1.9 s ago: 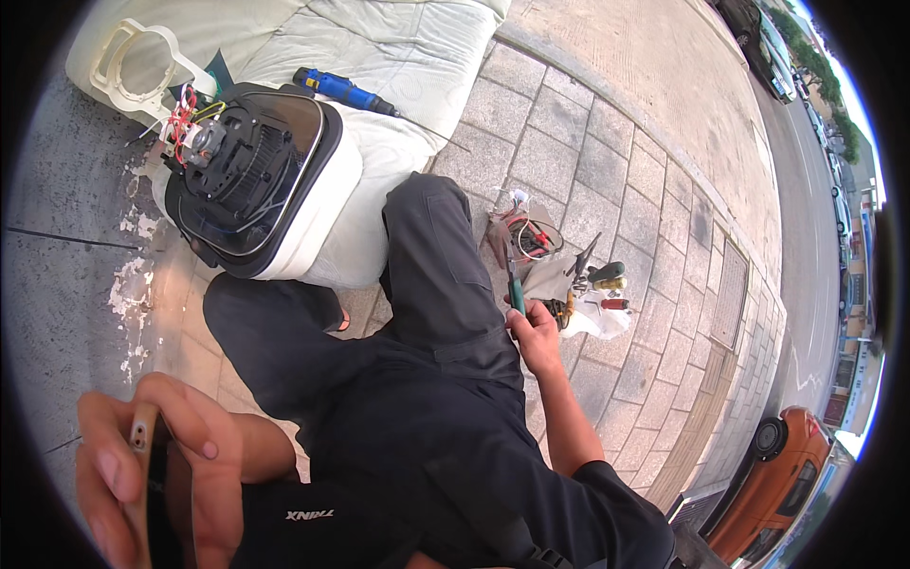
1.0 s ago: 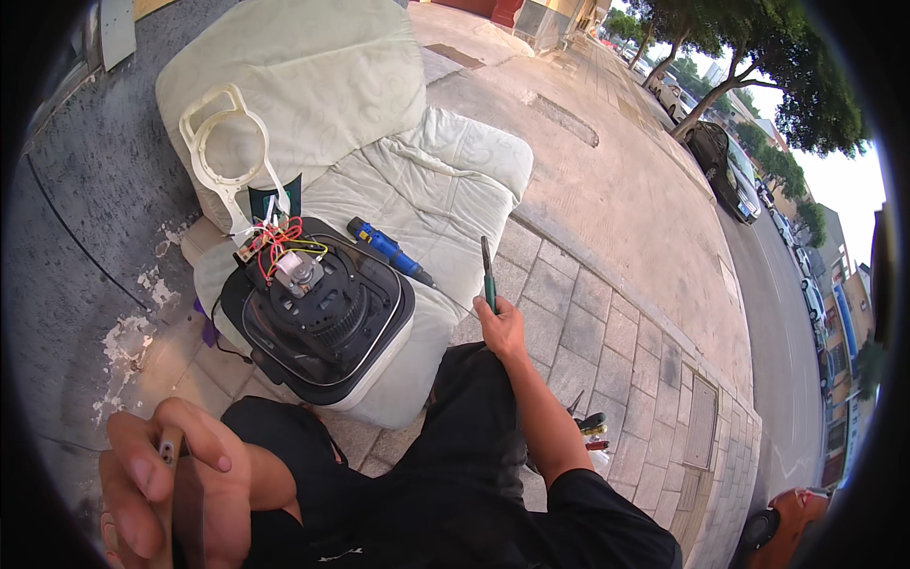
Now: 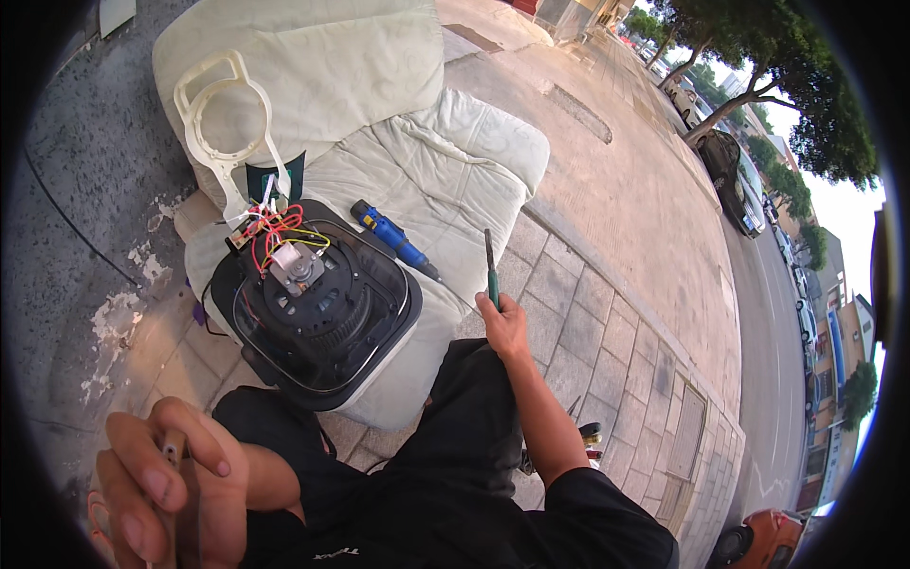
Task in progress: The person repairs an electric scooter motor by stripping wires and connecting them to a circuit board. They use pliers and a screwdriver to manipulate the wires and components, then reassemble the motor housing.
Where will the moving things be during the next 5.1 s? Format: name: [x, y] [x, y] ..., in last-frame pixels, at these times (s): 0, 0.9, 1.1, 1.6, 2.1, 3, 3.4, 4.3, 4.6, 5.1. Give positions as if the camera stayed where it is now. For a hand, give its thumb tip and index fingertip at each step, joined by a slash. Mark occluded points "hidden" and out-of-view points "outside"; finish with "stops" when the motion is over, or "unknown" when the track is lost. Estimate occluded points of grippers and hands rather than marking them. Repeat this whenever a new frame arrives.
green-handled pliers: [492, 273] [488, 272] [488, 272] [488, 271] [491, 272] [460, 281] stops
smartphone in a tan case: [173, 498] [161, 501] [162, 497] [166, 500] [163, 495] [168, 476] stops
right hand: [482, 295]/[488, 314] [478, 296]/[483, 315] [479, 296]/[483, 314] [480, 295]/[485, 316] [481, 296]/[486, 317] [464, 302]/[476, 296] [469, 311]/[473, 298] [474, 306]/[476, 298] stops

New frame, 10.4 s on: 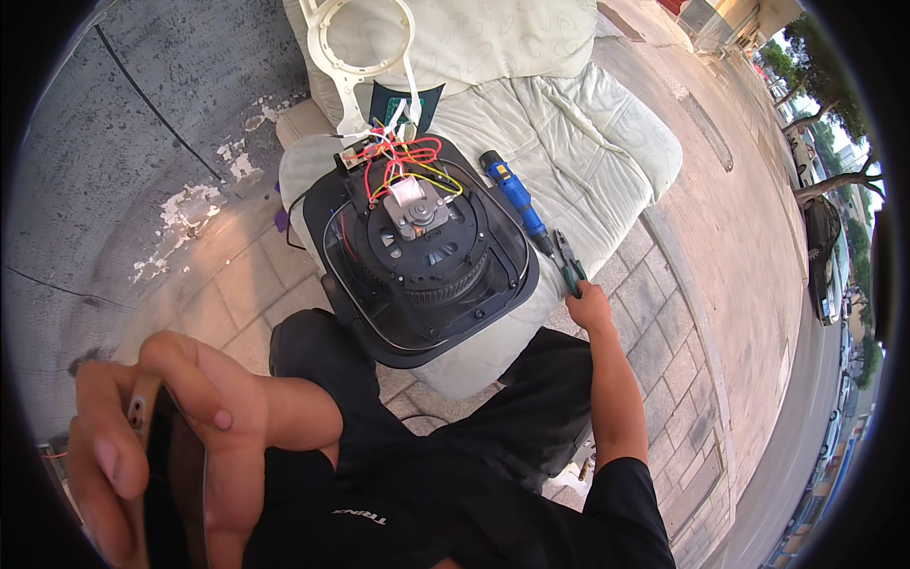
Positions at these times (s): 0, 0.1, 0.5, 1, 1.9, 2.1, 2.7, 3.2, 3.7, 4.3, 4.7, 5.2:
green-handled pliers: [569, 265] [570, 265] [570, 264] [572, 266] [573, 265] [578, 260] [585, 252] [564, 243] [560, 243] [560, 244] [543, 243] [543, 243]
smartphone in a tan case: [165, 474] [161, 474] [151, 472] [156, 472] [141, 433] [136, 423] [148, 404] [149, 397] [134, 389] [152, 389] [134, 394] [120, 398]
right hand: [570, 298]/[576, 289] [570, 299]/[576, 290] [571, 298]/[579, 291] [573, 297]/[581, 292] [579, 297]/[583, 291] [585, 293]/[589, 287] [583, 283]/[582, 287] [568, 272]/[570, 267] [567, 273]/[571, 263] [569, 271]/[574, 254] [469, 143]/[472, 157] [421, 133]/[428, 144]

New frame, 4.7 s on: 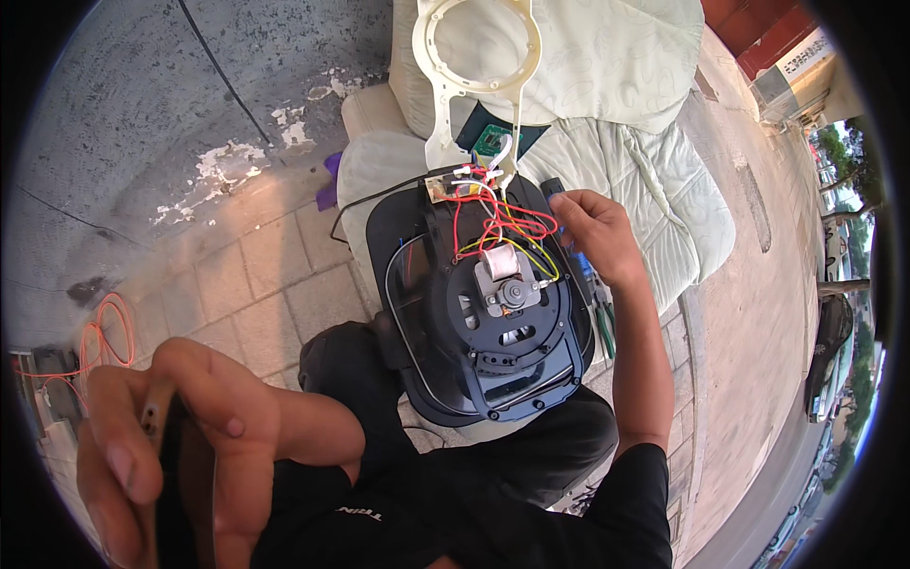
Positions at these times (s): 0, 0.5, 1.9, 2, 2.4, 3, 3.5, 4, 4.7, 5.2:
smartphone in a tan case: [178, 477] [152, 461] [162, 455] [163, 454] [167, 455] [170, 452] [172, 450] [169, 449] [151, 442] [197, 447]
white plastic ring frame: [478, 47] [478, 47] [478, 47] [478, 47] [478, 47] [492, 39] [453, 44] [457, 47] [458, 76] [458, 76]
dark panel with green circuit board: [496, 139] [496, 139] [496, 139] [496, 139] [489, 123] [477, 128] [465, 130] [473, 136] stops
left hand: outside outside/[120, 547] unknown
right hand: [563, 202]/[559, 215] [516, 175]/[519, 188] [549, 158]/[554, 155] [545, 150]/[552, 146] [532, 122]/[521, 125] [511, 135]/[511, 121] [496, 130]/[494, 120] [498, 129]/[513, 118] [615, 228]/[604, 224] [594, 268]/[591, 257]

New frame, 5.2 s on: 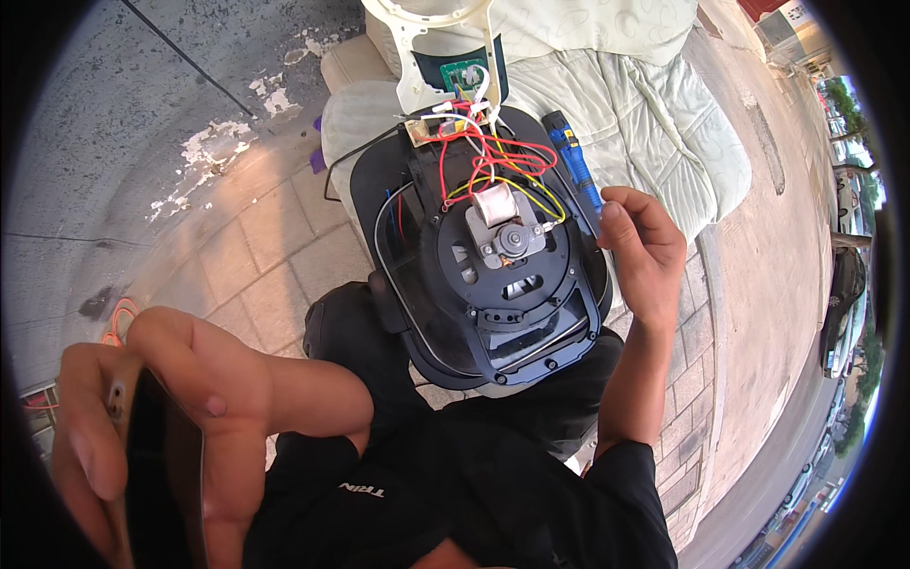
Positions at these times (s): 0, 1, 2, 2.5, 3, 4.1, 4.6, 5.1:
smartphone in a tan case: [156, 464] outside hidden hidden hidden hidden hidden outside
right hand: [610, 208]/[605, 196] [606, 357]/[616, 349] [600, 364]/[600, 366] [513, 507]/[516, 498] [505, 539]/[515, 527] outside [258, 551]/[264, 549] [144, 497]/[145, 491]

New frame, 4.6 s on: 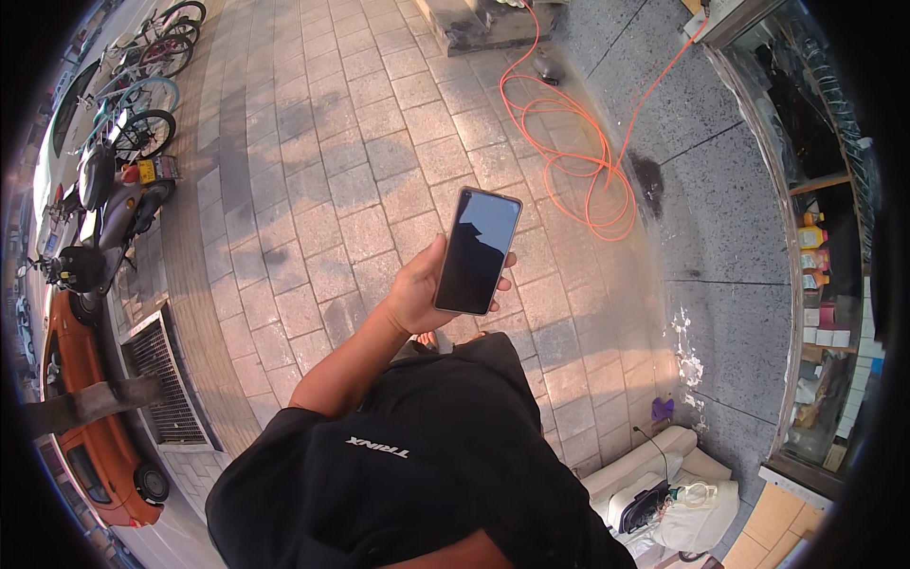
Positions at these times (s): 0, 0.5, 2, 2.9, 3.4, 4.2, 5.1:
smartphone in a tan case: [478, 252] [331, 190] outside hidden hidden hidden hidden
left hand: [436, 232]/[497, 236] [316, 184]/[336, 187] outside outside outside outside outside
right hand: [528, 421]/[530, 426] [517, 204]/[522, 208] outside outside unknown

